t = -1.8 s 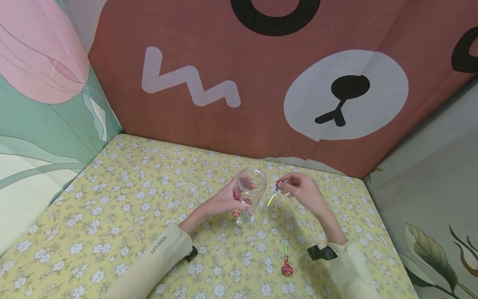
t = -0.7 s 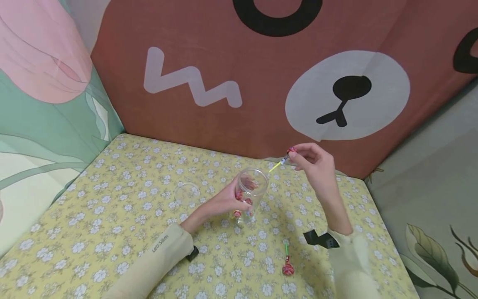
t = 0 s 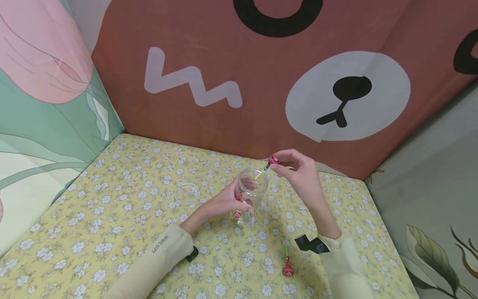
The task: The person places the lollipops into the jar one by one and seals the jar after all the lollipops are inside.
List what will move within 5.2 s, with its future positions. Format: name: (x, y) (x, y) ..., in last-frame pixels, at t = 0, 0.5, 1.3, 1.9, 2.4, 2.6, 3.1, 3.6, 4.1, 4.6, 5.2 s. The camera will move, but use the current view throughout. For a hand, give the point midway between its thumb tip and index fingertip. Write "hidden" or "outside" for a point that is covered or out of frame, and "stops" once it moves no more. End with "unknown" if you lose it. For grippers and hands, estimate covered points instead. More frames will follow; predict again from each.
pink lollipop with yellow stick: (270, 164) (261, 170) (251, 204) stops
right hand: (274, 162) (265, 168) (270, 169) (273, 172) (277, 178) (277, 180) (278, 189) (280, 206) (283, 231) (286, 254) (287, 269)

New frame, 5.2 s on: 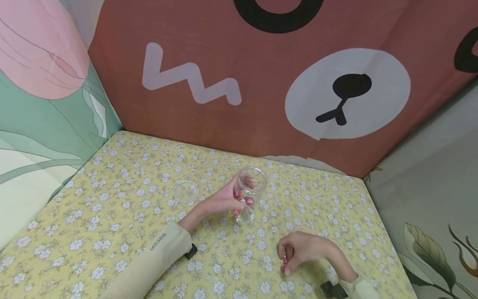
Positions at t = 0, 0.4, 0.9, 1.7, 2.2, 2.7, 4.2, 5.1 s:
red lollipop with green stick: (285, 264) (285, 262) (285, 258) (294, 190) (296, 168) (292, 160) (268, 165) (258, 174)
right hand: (286, 267) (286, 268) (285, 262) (296, 190) (300, 167) (297, 156) (273, 161) (267, 166)

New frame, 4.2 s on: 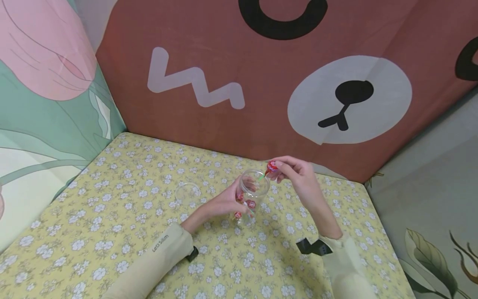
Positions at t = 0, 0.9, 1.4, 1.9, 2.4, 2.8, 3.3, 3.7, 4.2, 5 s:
red lollipop with green stick: (270, 168) (260, 177) (242, 206) stops
clear plastic jar lid: (188, 194) (188, 194) (188, 194) (188, 194) (189, 194) (190, 194) (190, 194) (190, 194) (195, 188) (208, 175)
left hand: (254, 194) (255, 193) (254, 194) (256, 194) (237, 187) (211, 183) (197, 192) (197, 193) (203, 188) (215, 176)
right hand: (275, 164) (269, 169) (272, 169) (275, 173) (265, 185) (259, 192) stops

